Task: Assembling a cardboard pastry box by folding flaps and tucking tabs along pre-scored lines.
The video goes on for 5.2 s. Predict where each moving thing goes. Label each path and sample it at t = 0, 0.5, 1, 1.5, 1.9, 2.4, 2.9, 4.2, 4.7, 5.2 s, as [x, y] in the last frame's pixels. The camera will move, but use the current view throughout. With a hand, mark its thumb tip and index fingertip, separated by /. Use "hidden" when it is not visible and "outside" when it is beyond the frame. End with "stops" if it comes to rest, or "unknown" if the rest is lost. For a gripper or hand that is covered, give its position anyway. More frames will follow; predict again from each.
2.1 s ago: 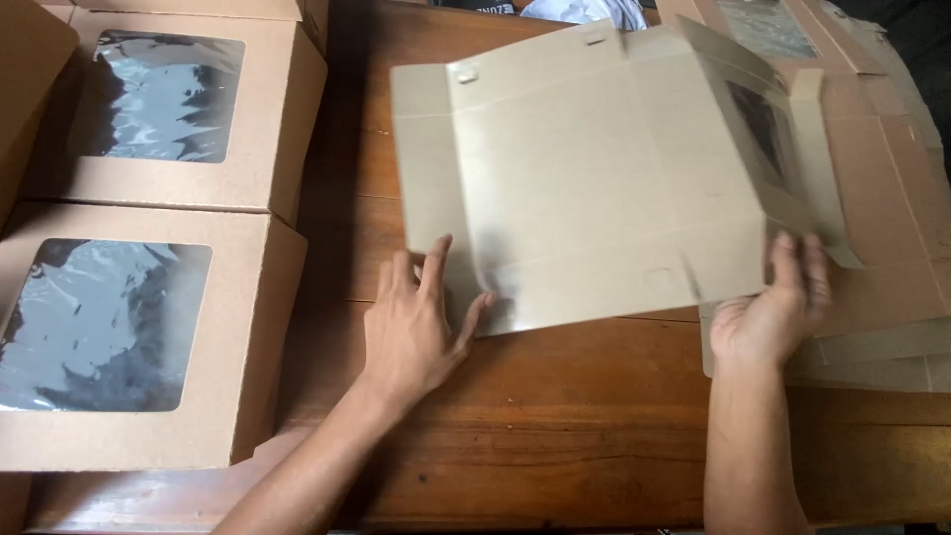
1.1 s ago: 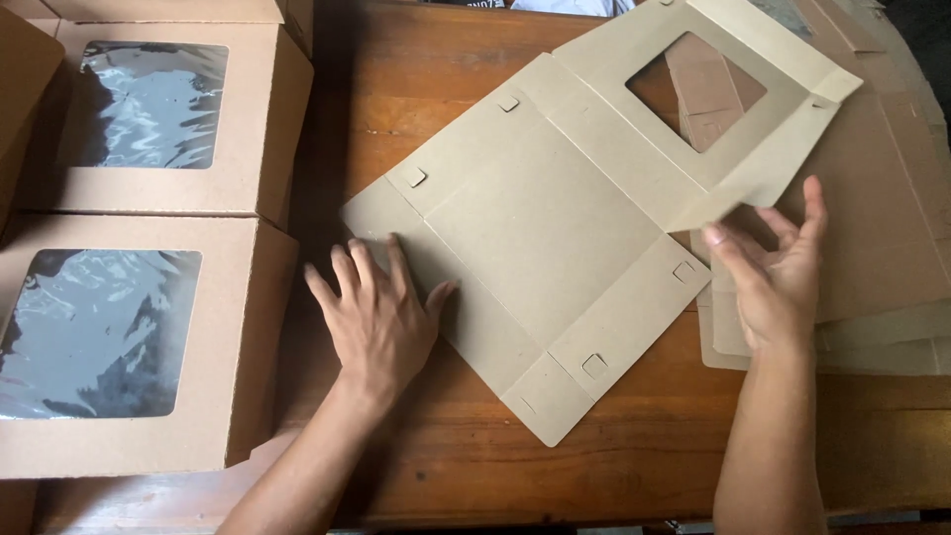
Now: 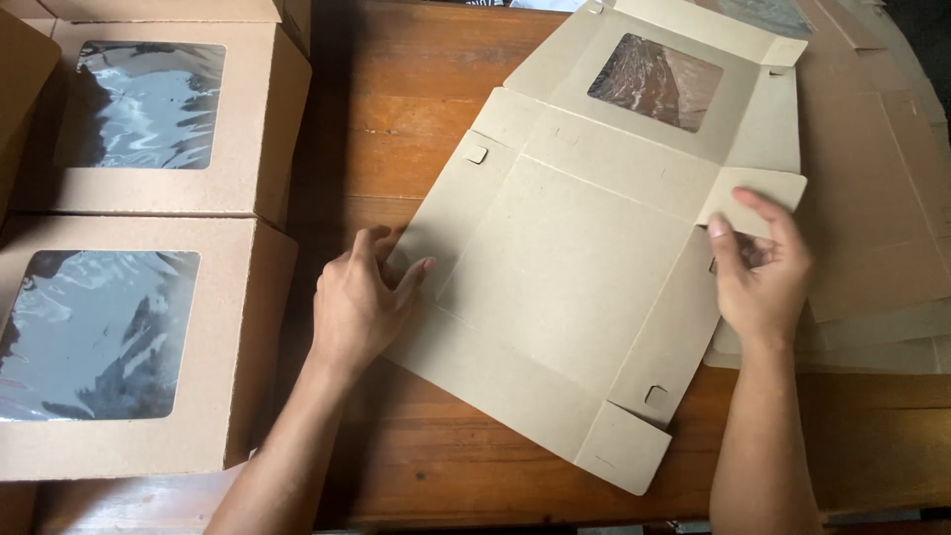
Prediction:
cardboard pastry box with window lid: [594, 223] [632, 217] [581, 210] [498, 134] [493, 130] [500, 122] [515, 128] [515, 124] [487, 132] [477, 136]
left hand: [426, 265]/[387, 240] [449, 273]/[411, 238] [412, 251]/[400, 251] [386, 239]/[358, 225] [389, 240]/[331, 198] [378, 242]/[347, 191] [402, 252]/[379, 206] [444, 277]/[381, 188] [393, 228]/[359, 210] [381, 227]/[368, 217]
right hand: [715, 222]/[737, 195] [804, 220]/[823, 204] [725, 225]/[769, 189] [633, 281]/[658, 208] [609, 309]/[630, 215] [626, 331]/[659, 203] [636, 310]/[660, 220] [615, 317]/[659, 199] [638, 281]/[659, 209] [661, 236]/[656, 210]

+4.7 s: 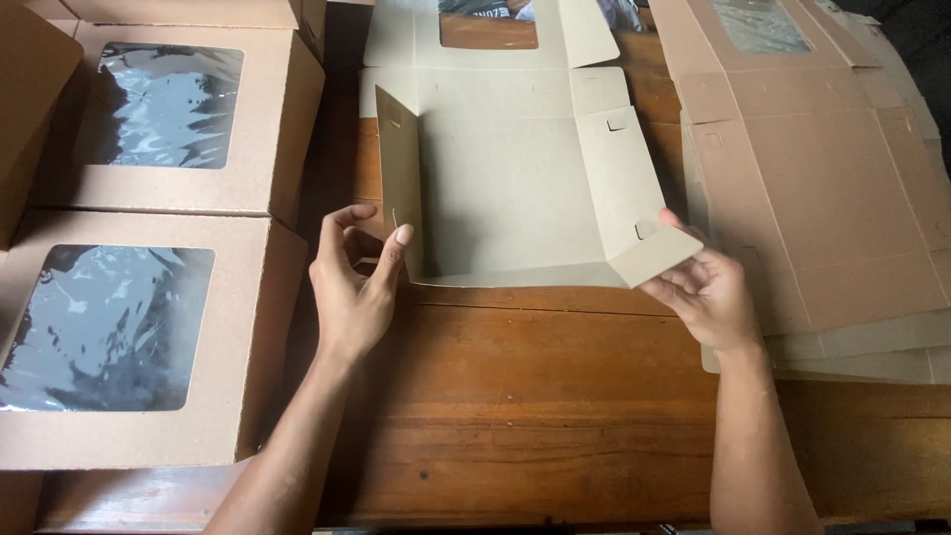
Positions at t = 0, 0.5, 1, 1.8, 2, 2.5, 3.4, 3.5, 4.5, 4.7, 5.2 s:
cardboard pastry box with window lid: [498, 141] [488, 145] [488, 148] [472, 153] stops
left hand: [404, 232]/[372, 214] [393, 231]/[380, 221] [404, 241]/[395, 228] [509, 310]/[504, 285] [560, 315]/[549, 295] [560, 315]/[557, 280] [555, 304]/[552, 290] [555, 299]/[553, 290] [560, 291]/[562, 282] [567, 301]/[570, 278] [538, 304]/[553, 283]
right hand: [641, 289]/[662, 219] [664, 245]/[659, 220] [628, 258]/[618, 254] [552, 291]/[569, 267] [559, 286]/[575, 269] [581, 279]/[574, 249] [573, 291]/[576, 252] [572, 293]/[575, 251] [572, 282]/[589, 228] [575, 282]/[599, 231] [583, 279]/[581, 263]

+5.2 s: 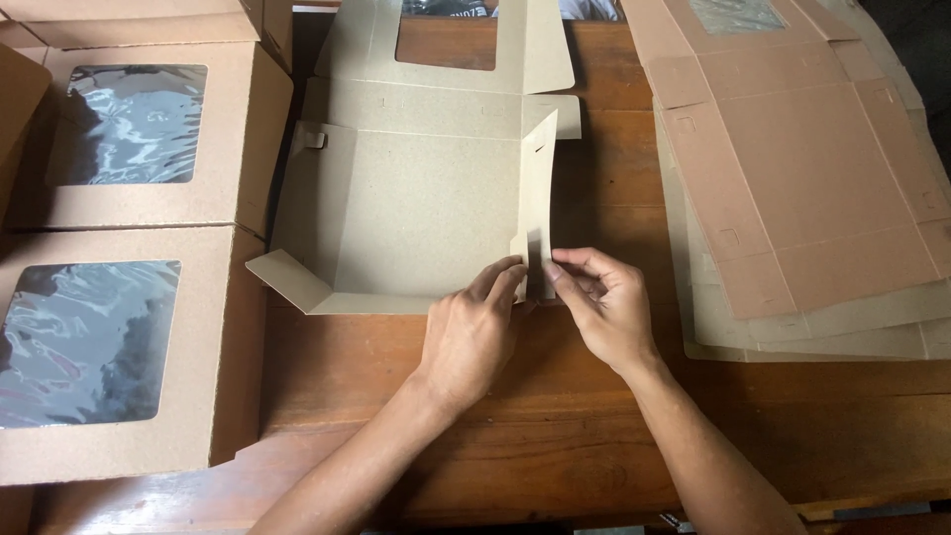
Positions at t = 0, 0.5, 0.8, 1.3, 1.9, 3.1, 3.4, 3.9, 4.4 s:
cardboard pastry box with window lid: [438, 150] [439, 150] [440, 150] [442, 151] [445, 150] [492, 132] [492, 132] [506, 137] [512, 135]
left hand: [507, 298]/[521, 276] [493, 304]/[517, 278] [494, 296]/[522, 278] [490, 295]/[519, 276] [512, 281]/[537, 269] [343, 231]/[331, 252] [384, 281]/[374, 278] [411, 282]/[389, 306] [464, 278]/[466, 274]
right hand: [553, 270]/[550, 254] [556, 275]/[553, 253] [547, 280]/[550, 253] [545, 280]/[553, 242] [559, 268]/[554, 251] [658, 243]/[673, 221] [631, 238]/[657, 216] [504, 301]/[510, 293] [510, 283]/[520, 266]

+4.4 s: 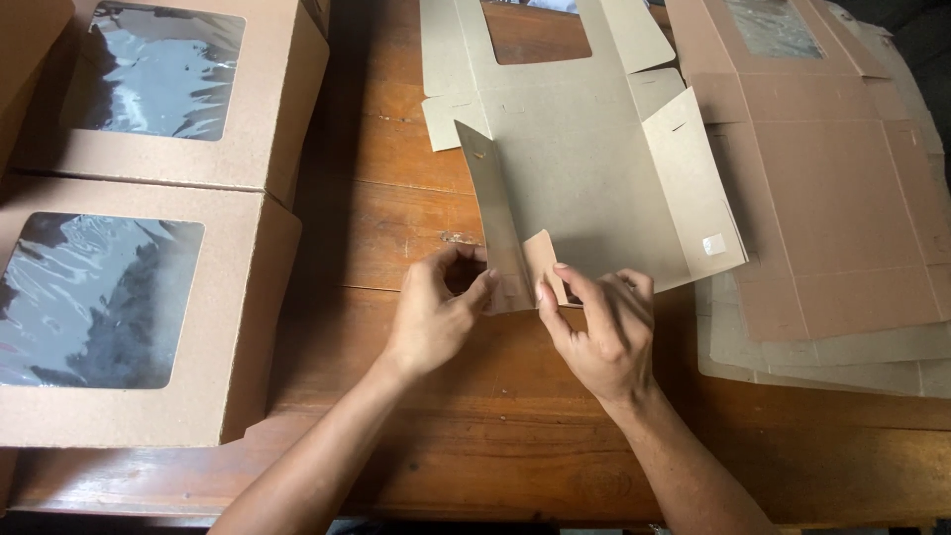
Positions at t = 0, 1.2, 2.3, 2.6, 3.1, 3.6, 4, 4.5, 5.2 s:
left hand: [495, 273]/[494, 269] [518, 289]/[502, 262] [528, 288]/[513, 265] [529, 291]/[515, 267] [524, 292]/[511, 272] [532, 292]/[515, 270] [526, 288]/[508, 266] [526, 295]/[521, 268] [519, 290]/[516, 272]
right hand: [542, 284]/[557, 268] [518, 313]/[531, 278] [533, 312]/[540, 286] [535, 315]/[542, 282] [537, 313]/[545, 300] [543, 307]/[546, 295] [515, 321]/[534, 286] [534, 304]/[543, 289] [534, 303]/[543, 287]

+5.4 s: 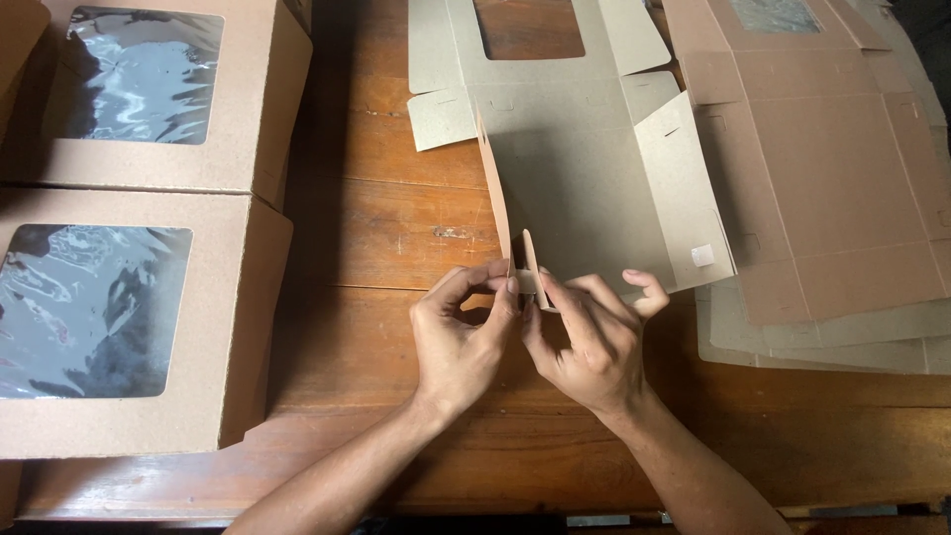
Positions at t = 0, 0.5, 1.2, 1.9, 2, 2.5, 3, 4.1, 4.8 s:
cardboard pastry box with window lid: [562, 137] [562, 137] [561, 132] [540, 155] [531, 157] [523, 193] [518, 201] [513, 178] [516, 184]
left hand: [512, 283]/[509, 265] [526, 291]/[515, 270] [544, 331]/[530, 288] [460, 305]/[442, 326] [445, 298]/[428, 313] [407, 221]/[364, 271] [386, 135]/[377, 161] [418, 197]/[414, 147] [420, 205]/[340, 181]
right hand: [527, 297]/[535, 278] [526, 311]/[529, 279] [521, 338]/[520, 279] [711, 287]/[706, 262] [765, 247]/[771, 234] [666, 227]/[698, 197] [615, 192]/[658, 161] [628, 215]/[631, 154] [659, 206]/[662, 142]

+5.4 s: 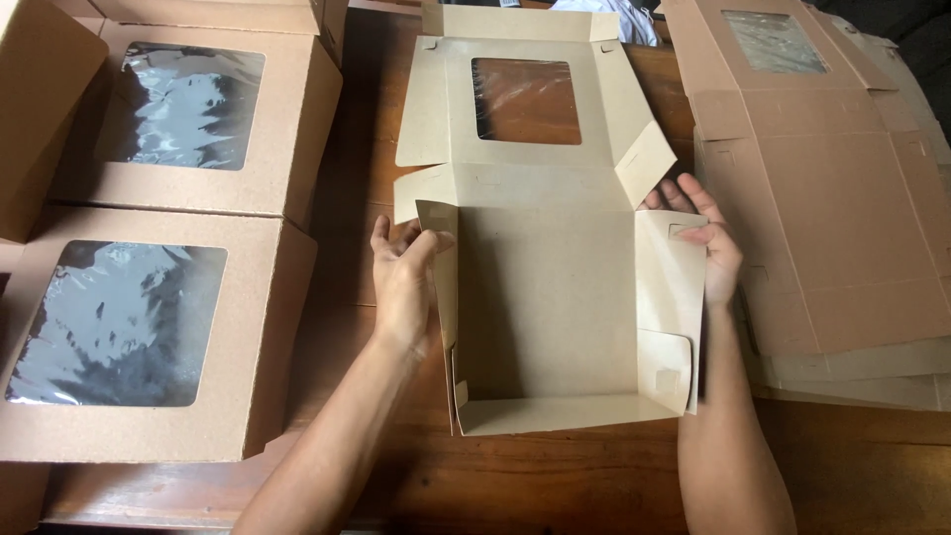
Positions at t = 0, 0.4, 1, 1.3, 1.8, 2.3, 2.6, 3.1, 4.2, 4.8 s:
cardboard pastry box with window lid: [542, 213] [537, 225] [538, 240] [543, 240] [546, 252] [543, 253] [539, 248] [515, 238] [507, 245] [504, 245]
left hand: [452, 241]/[380, 224] [441, 258]/[427, 158] [446, 263]/[460, 172] [460, 259]/[459, 161] [497, 244]/[460, 204] [460, 248]/[434, 233] [454, 253]/[447, 241] [420, 230]/[426, 224] [590, 239]/[585, 242] [568, 235]/[569, 230]
right hand: [688, 234]/[685, 175] [661, 237]/[647, 183] [645, 271]/[633, 166] [638, 249]/[637, 170] [641, 320]/[668, 212] [643, 295]/[650, 241] [634, 276]/[637, 261] [586, 260]/[616, 231] [590, 263]/[600, 244] [612, 245]/[603, 246]

